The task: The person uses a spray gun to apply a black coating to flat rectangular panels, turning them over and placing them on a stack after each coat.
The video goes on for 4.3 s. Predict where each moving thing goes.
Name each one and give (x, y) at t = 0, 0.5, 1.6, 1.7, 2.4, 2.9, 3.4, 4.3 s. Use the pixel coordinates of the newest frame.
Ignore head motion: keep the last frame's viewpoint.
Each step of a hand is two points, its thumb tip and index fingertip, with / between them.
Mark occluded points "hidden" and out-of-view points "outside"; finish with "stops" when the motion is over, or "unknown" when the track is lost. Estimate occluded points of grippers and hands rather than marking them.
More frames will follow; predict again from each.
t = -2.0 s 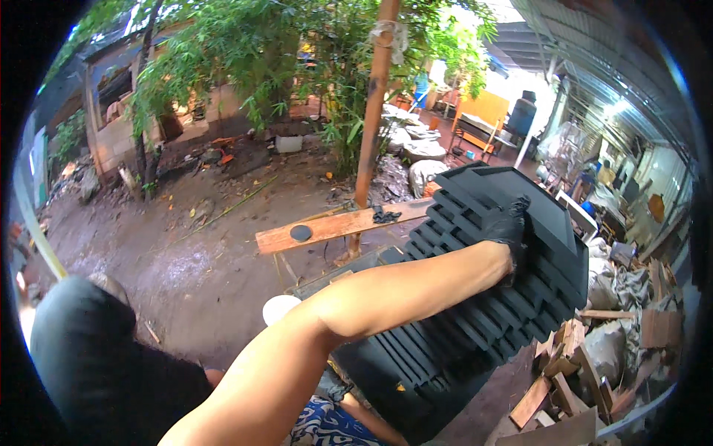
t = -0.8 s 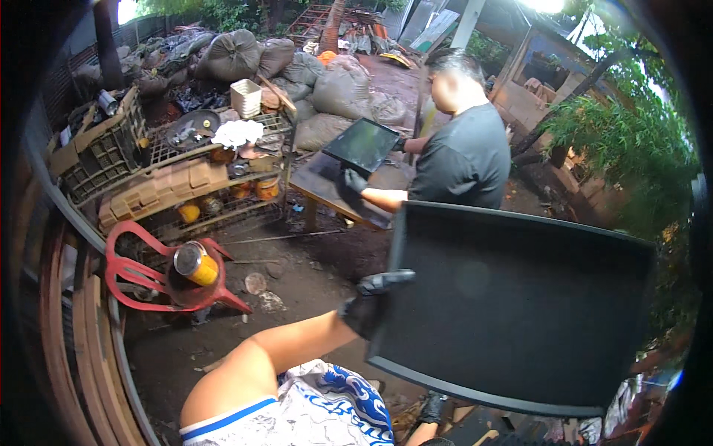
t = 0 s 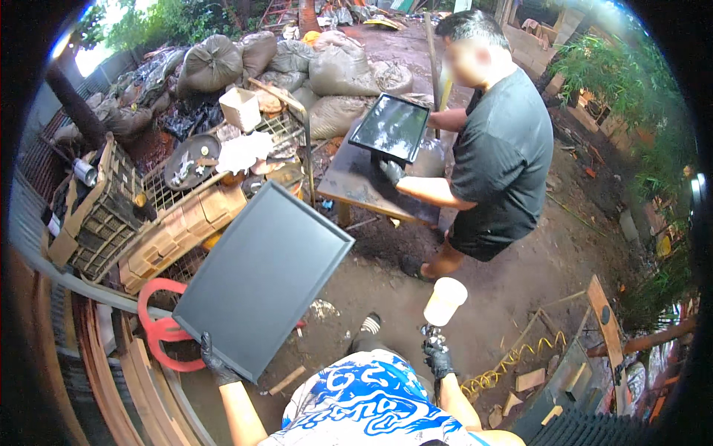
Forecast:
black rectangular tray panel: (263, 279) (276, 232) (397, 146) (397, 147) (388, 145) (394, 147) stops
spray gun with white cup: (441, 312) (417, 281) (447, 287) (452, 283) (456, 260) (449, 267) (438, 241) (427, 238)
left hand: (203, 334)/(214, 317) (223, 254)/(240, 249) (387, 148)/(390, 150) (385, 151)/(388, 152) (380, 153)/(383, 154) (345, 189)/(357, 190) (342, 179)/(353, 183) (357, 205)/(371, 201)
right hand: (426, 344)/(427, 340) (412, 317)/(412, 311) (417, 307)/(422, 303) (422, 303)/(426, 300) (430, 284)/(433, 282) (421, 289)/(426, 284) (416, 269)/(420, 264) (405, 257)/(412, 254)

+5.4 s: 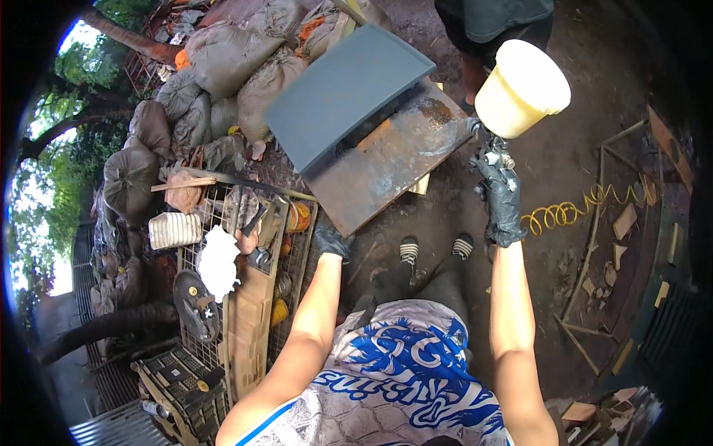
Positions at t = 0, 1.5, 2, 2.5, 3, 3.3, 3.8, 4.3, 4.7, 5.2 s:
spray gun with white cup: (513, 109) (425, 151) (388, 176) (443, 147) (502, 112) (530, 110) (536, 114) (464, 127) (388, 185) (476, 193)
square rotating tabletop: (379, 151) (356, 158) (376, 145) (369, 151) (373, 147) (372, 149) (367, 149) (356, 151) (379, 140) (361, 139)
left hand: (319, 218)/(334, 208) (327, 222)/(328, 210) (337, 225)/(339, 211) (318, 228)/(327, 214) (310, 229)/(321, 220) (307, 229)/(315, 222) (312, 227)/(324, 221) (312, 227)/(321, 221) (306, 220)/(318, 211) (348, 214)/(364, 208)
right hand: (481, 158)/(478, 155) (414, 214)/(411, 209) (387, 237)/(383, 230) (417, 208)/(411, 202) (472, 170)/(463, 165) (493, 161)/(485, 155) (501, 160)/(496, 151) (446, 188)/(441, 183) (407, 245)/(397, 233) (467, 253)/(464, 242)

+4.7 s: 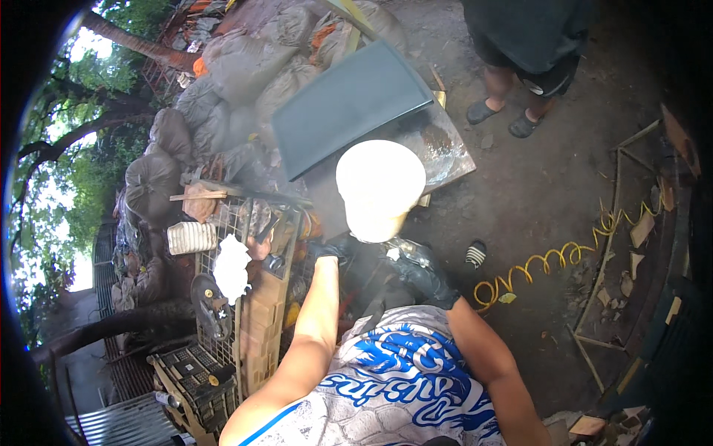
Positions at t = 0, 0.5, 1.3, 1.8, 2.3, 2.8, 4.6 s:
spray gun with white cup: (380, 201) (475, 206) hidden hidden hidden hidden (421, 193)
square rotating tabletop: (384, 151) (366, 151) (372, 145) (376, 145) (386, 142) (366, 142) (373, 144)
left hand: (314, 229)/(327, 220) (354, 224)/(370, 217) (343, 238)/(360, 237) (327, 244)/(342, 241) (326, 236)/(346, 229) (329, 234)/(347, 224) (328, 243)/(341, 237)
right hand: (396, 259)/(389, 247) (464, 267)/(461, 255) unknown

